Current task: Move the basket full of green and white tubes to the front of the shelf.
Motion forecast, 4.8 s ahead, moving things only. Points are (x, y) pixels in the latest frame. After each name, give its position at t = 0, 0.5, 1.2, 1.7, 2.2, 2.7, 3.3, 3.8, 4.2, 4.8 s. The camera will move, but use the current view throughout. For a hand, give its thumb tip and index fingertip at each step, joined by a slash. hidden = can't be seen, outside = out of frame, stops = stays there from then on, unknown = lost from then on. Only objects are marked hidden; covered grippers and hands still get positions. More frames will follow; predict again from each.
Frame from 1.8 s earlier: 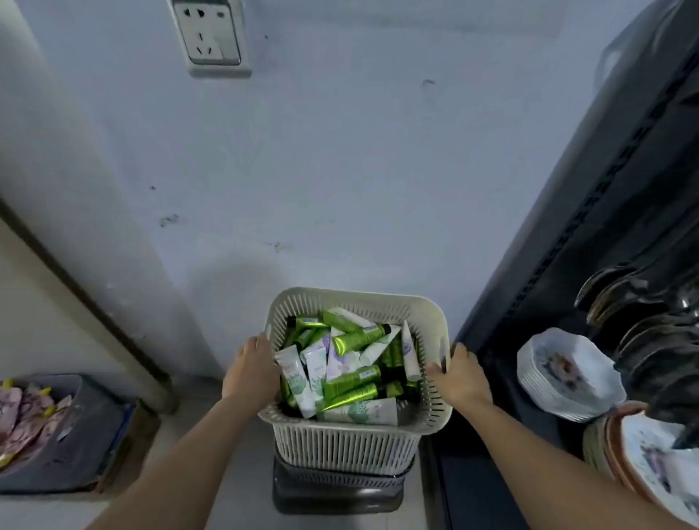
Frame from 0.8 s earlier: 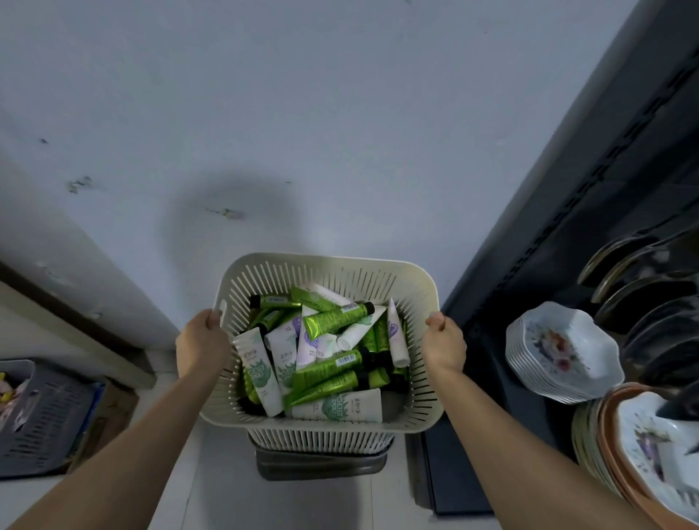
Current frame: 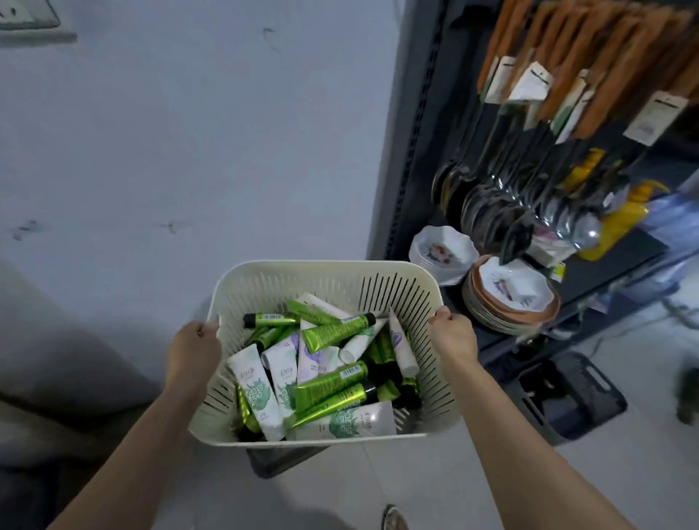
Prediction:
cream slotted plastic basket: (324, 353) (477, 474) outside outside outside outside outside outside outside outside
left hand: (208, 324)/(219, 328) (364, 390)/(366, 405) (626, 427)/(622, 424) outside outside outside outside outside outside outside
right hand: (447, 305)/(437, 321) (654, 479)/(624, 487) outside outside outside outside outside outside outside outside

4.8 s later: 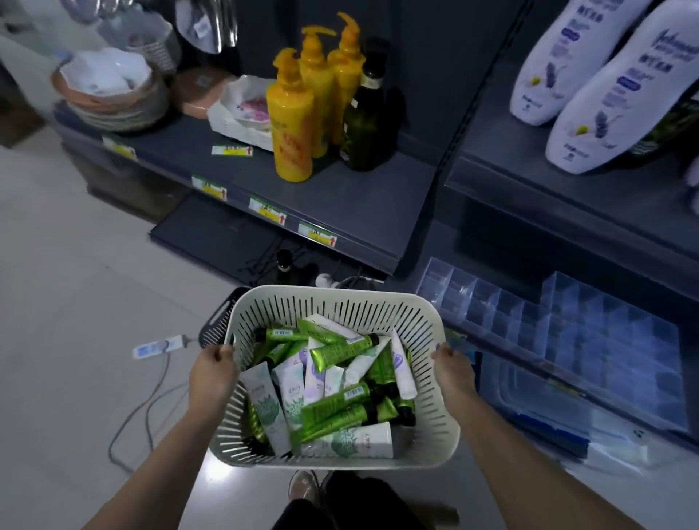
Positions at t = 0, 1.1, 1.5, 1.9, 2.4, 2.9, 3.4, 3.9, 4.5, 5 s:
cream slotted plastic basket: (334, 377) (355, 400) (357, 411) (352, 418) (346, 416) (348, 424) (347, 427) (348, 434) (343, 413) (342, 411)
left hand: (226, 341)/(232, 349) (262, 416)/(272, 421) (280, 437)/(286, 438) (286, 442)/(292, 443) (288, 441)/(293, 441) (289, 450)/(294, 450) (286, 450)/(291, 451) (285, 452)/(292, 454) (287, 434)/(284, 438) (344, 435)/(333, 425)
right hand: (445, 346)/(436, 351) (418, 348)/(412, 354) (405, 356)/(402, 362) (391, 365)/(389, 370) (382, 369)/(380, 373) (386, 373)/(383, 377) (389, 376)/(386, 378) (391, 386)/(389, 388) (379, 371)/(381, 369) (358, 415)/(347, 405)

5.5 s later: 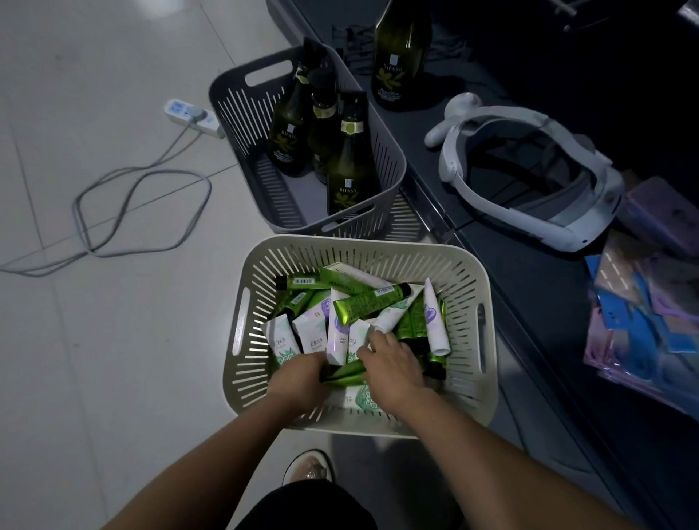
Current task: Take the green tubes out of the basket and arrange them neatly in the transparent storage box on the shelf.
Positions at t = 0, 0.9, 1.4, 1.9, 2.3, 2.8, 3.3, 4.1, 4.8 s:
green tube with black cap: (352, 369) (390, 335) (504, 387) hidden hidden hidden hidden hidden hidden
green tube with black cap: (345, 380) (367, 344) (461, 403) hidden hidden hidden hidden hidden hidden
left hand: (327, 379)/(330, 369) (345, 346)/(358, 318) (430, 322)/(451, 310) unknown
right hand: (371, 367)/(359, 344) (391, 333)/(390, 331) (486, 337)/(493, 339) unknown

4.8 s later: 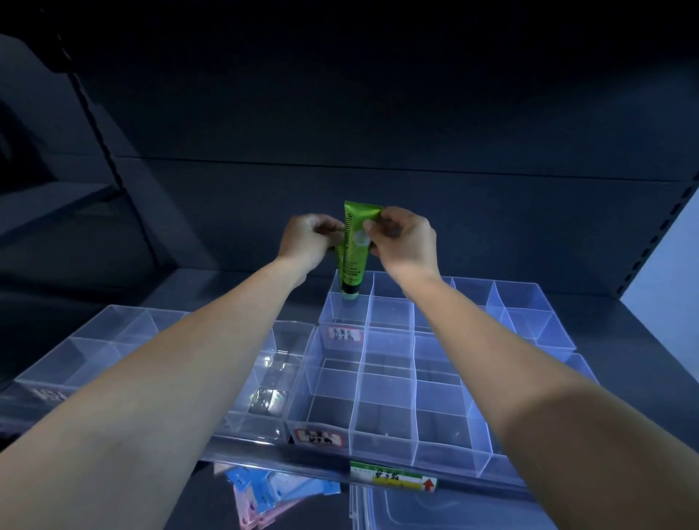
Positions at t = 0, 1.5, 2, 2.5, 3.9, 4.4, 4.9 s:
green tube with black cap: (356, 248) (349, 251) (356, 273) stops
left hand: (339, 237)/(344, 231) (276, 252)/(284, 231) outside outside outside outside outside
right hand: (365, 223)/(368, 231) (331, 266)/(343, 230) (45, 514)/(60, 444) outside outside outside outside

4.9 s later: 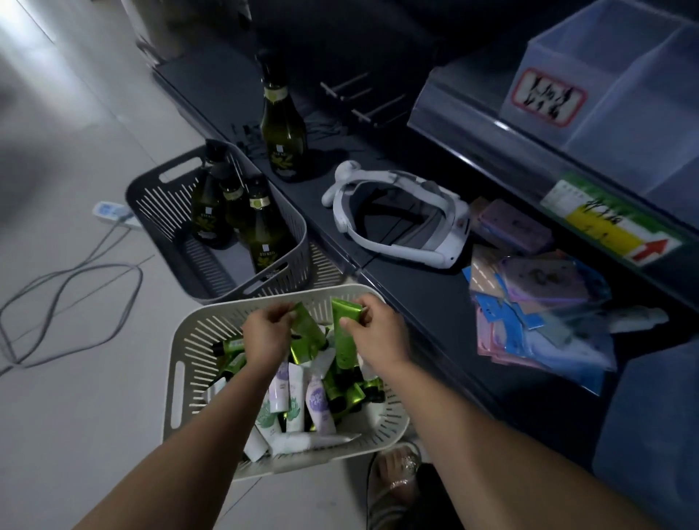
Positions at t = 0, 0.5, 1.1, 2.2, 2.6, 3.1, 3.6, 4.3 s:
green tube with black cap: (346, 335) (441, 334) hidden hidden hidden hidden outside outside
green tube with black cap: (309, 328) (397, 317) hidden hidden hidden hidden hidden hidden
left hand: (292, 312)/(293, 304) (379, 260)/(382, 260) unknown
right hand: (341, 316)/(349, 308) (447, 283)/(458, 284) unknown

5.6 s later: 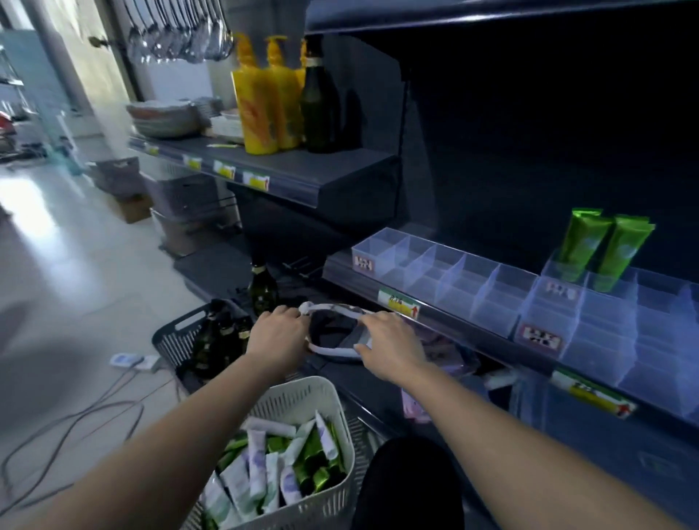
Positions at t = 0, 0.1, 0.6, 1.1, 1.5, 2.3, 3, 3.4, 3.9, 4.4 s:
green tube with black cap: hidden hidden hidden hidden (313, 423) (318, 430) (320, 415) (321, 416) (321, 413) (327, 397)
green tube with black cap: hidden hidden hidden hidden hidden (298, 450) (298, 450) (298, 450) (297, 447) (291, 402)
left hand: (304, 336)/(306, 321) (289, 350)/(290, 342) (276, 424)/(281, 415) (315, 467)/(310, 469) (314, 455)/(300, 456) (319, 454)/(319, 451) (305, 469)/(298, 455) (302, 467)/(304, 463) (288, 465)/(288, 457) (306, 437)/(305, 418)
right hand: (354, 340)/(360, 318) (341, 354)/(347, 332) (311, 412)/(313, 399) (311, 433)/(314, 422) (322, 429)/(317, 424) (323, 422)/(319, 423) (315, 402)/(315, 402) (316, 403)/(316, 403) (316, 396)/(317, 399) (322, 382)/(324, 374)

